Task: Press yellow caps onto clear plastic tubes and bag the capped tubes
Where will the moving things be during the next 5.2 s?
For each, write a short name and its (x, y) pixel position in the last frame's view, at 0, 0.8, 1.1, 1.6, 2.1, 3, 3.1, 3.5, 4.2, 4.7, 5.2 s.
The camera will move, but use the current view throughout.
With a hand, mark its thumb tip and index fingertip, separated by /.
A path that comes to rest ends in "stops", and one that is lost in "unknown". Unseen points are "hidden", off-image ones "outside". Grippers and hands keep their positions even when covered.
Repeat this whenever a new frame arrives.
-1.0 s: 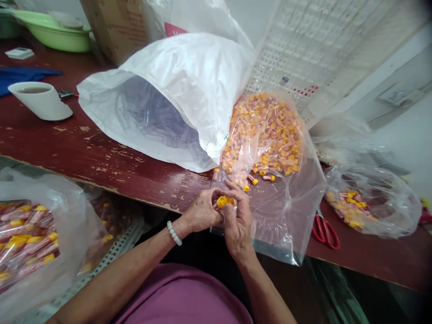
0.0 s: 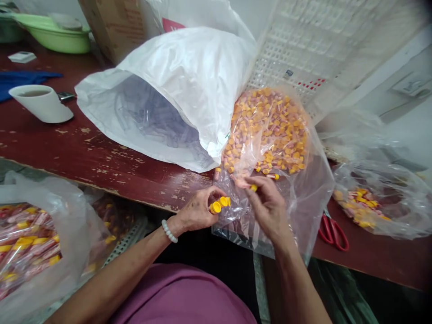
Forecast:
bunch of clear tubes with yellow caps: (218, 204) (217, 209) (192, 218) (53, 211) outside hidden hidden hidden hidden hidden hidden
bunch of clear tubes with yellow caps: hidden hidden hidden hidden hidden hidden hidden (167, 149) (185, 177) (188, 173) (188, 180)
left hand: (217, 213)/(227, 199) (217, 228)/(228, 211) (204, 228)/(207, 218) (75, 233)/(63, 226) (30, 221)/(21, 216) (166, 139)/(178, 136) (166, 140)/(178, 137) (167, 156)/(172, 151) (189, 184)/(195, 172) (180, 177)/(180, 159) (196, 187)/(194, 167)
right hand: (248, 189)/(246, 180) (245, 180)/(242, 163) (183, 240)/(193, 198) (154, 233)/(160, 191) (176, 216)/(173, 204) (201, 201)/(197, 197) (200, 201)/(196, 197) (200, 202)/(195, 198) (184, 181)/(182, 168) (193, 179)/(193, 170) (190, 192)/(189, 177)

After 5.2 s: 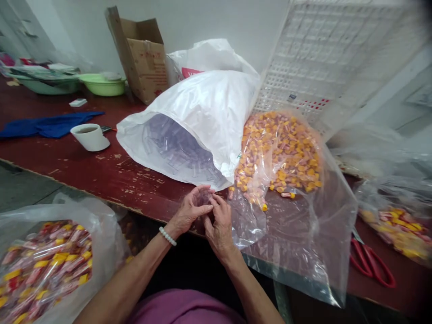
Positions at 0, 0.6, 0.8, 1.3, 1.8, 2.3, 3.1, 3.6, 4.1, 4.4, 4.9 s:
bunch of clear tubes with yellow caps: (204, 200) (206, 200) (211, 208) (224, 222) (208, 207) (221, 210) (226, 217) (222, 210) (237, 220) (241, 227) (226, 217)
yellow cap with red-striped insert: (263, 205) (266, 202) (274, 201) (232, 219) (210, 201) (224, 204) (227, 209) (222, 202) hidden hidden hidden
yellow cap with red-striped insert: hidden hidden hidden hidden (266, 199) (270, 206) (232, 218) (228, 210) hidden hidden hidden
yellow cap with red-striped insert: hidden hidden hidden hidden hidden hidden hidden (276, 197) (242, 221) (244, 232) hidden
left hand: (212, 206)/(209, 187) (216, 210)/(216, 193) (217, 217)/(223, 201) (228, 234)/(234, 226) (220, 222)/(217, 209) (232, 227)/(229, 212) (235, 235)/(232, 220) (235, 224)/(227, 212) (241, 229)/(240, 221) (234, 236)/(243, 231) (235, 237)/(235, 224)
right hand: (206, 212)/(205, 196) (266, 203)/(264, 199) (272, 205)/(268, 197) (255, 202)/(253, 187) (267, 197)/(265, 195) (266, 206)/(262, 202) (279, 196)/(275, 188) (271, 192)/(270, 189) (236, 224)/(236, 212) (258, 194)/(261, 181) (224, 239)/(231, 203)

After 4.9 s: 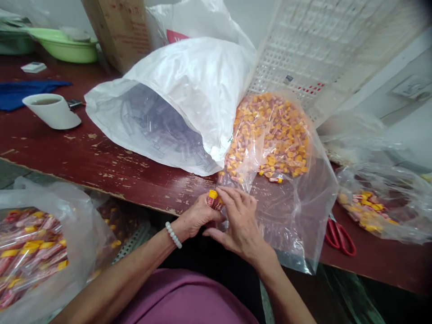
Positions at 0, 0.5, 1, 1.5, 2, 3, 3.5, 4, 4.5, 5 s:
bunch of clear tubes with yellow caps: (214, 201) (214, 204) (214, 207) (211, 203) (211, 206) (195, 213) outside hidden hidden hidden
left hand: (222, 220)/(224, 207) (222, 224)/(226, 209) (222, 224)/(227, 211) (224, 221)/(219, 211) (223, 222)/(216, 211) (208, 226)/(203, 220) (26, 232)/(4, 235) (34, 169)/(33, 159) (175, 155)/(164, 138) (166, 166)/(173, 159)
right hand: (211, 222)/(220, 187) (205, 226)/(213, 195) (205, 225)/(209, 202) (204, 225)/(216, 197) (202, 229)/(216, 198) (189, 228)/(191, 201) unknown

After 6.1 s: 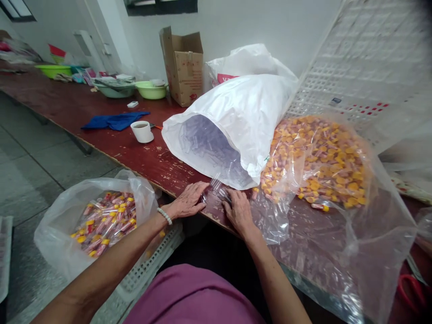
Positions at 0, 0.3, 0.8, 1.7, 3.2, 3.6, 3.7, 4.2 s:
bunch of clear tubes with yellow caps: (214, 195) (213, 197) (212, 192) (216, 185) (212, 196) (218, 202) (217, 203) (231, 204)
left hand: (205, 204)/(210, 185) (208, 196)/(205, 195) (204, 189)/(205, 186) (210, 183)/(213, 182) (212, 196)/(208, 185) (228, 212)/(226, 192) (232, 213)/(229, 193) (240, 216)/(236, 195)
right hand: (226, 201)/(225, 191) (224, 199)/(223, 192) (225, 189)/(215, 183) (225, 189)/(221, 185) (227, 194)/(220, 195) (231, 193)/(226, 180) (229, 196)/(226, 181) (232, 209)/(233, 198)

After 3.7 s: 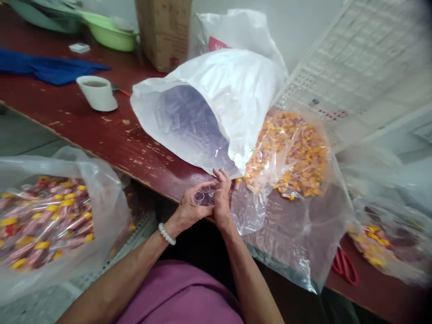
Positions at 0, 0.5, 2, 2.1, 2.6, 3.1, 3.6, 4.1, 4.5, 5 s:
bunch of clear tubes with yellow caps: (205, 196) (221, 198) (209, 192) (210, 192) (217, 192) (241, 205) (242, 228) (239, 206) (247, 209) (248, 223)
yellow cap with red-striped insert: hidden hidden hidden hidden (293, 192) (270, 200) (258, 202) (249, 205) hidden hidden
yellow cap with red-striped insert: hidden hidden hidden hidden hidden hidden hidden (280, 205) (269, 203) hidden
left hand: (221, 208)/(219, 185) (229, 210)/(225, 187) (220, 197)/(215, 184) (221, 196)/(215, 184) (228, 196)/(223, 185) (247, 215)/(253, 204) (244, 232)/(254, 227) (244, 217)/(248, 209) (254, 223)/(255, 212) (246, 227)/(254, 222)
right hand: (221, 189)/(216, 173) (222, 203)/(224, 192) (282, 174)/(288, 172) (280, 179)/(282, 178) (293, 190)/(292, 187) (265, 204)/(269, 190) (262, 187)/(265, 174) (279, 204)/(281, 204) (267, 210)/(270, 207) (272, 191)/(270, 181)

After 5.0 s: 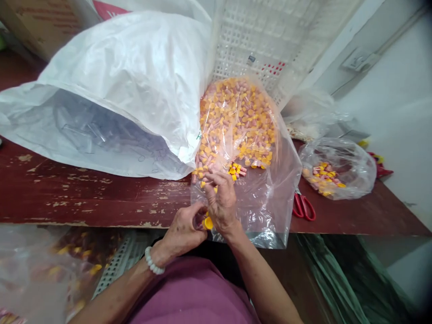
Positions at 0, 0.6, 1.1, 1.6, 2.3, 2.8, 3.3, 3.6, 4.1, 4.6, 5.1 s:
bunch of clear tubes with yellow caps: (203, 221) (192, 203) (202, 211) (193, 205) (201, 212) (210, 219) (190, 216) (182, 220) (25, 271) outside hidden
yellow cap with red-striped insert: hidden (237, 182) (202, 210) hidden hidden hidden hidden hidden hidden hidden hidden
yellow cap with red-striped insert: hidden hidden hidden (235, 179) (205, 205) hidden hidden hidden hidden hidden hidden
left hand: (202, 226)/(209, 218) (203, 215)/(199, 203) (205, 218)/(209, 208) (202, 220)/(200, 206) (203, 223)/(209, 210) (211, 236)/(214, 223) (201, 232)/(203, 220) (196, 233)/(195, 225) (59, 280)/(59, 268) outside (103, 167)/(125, 155)
right hand: (210, 184)/(207, 174) (241, 184)/(240, 181) (210, 199)/(207, 189) (236, 178)/(234, 174) (214, 209)/(200, 195) (219, 178)/(218, 164) (185, 234)/(187, 206) (180, 238)/(178, 208) (134, 270)/(133, 220) (159, 246)/(152, 230) (173, 243)/(163, 233)

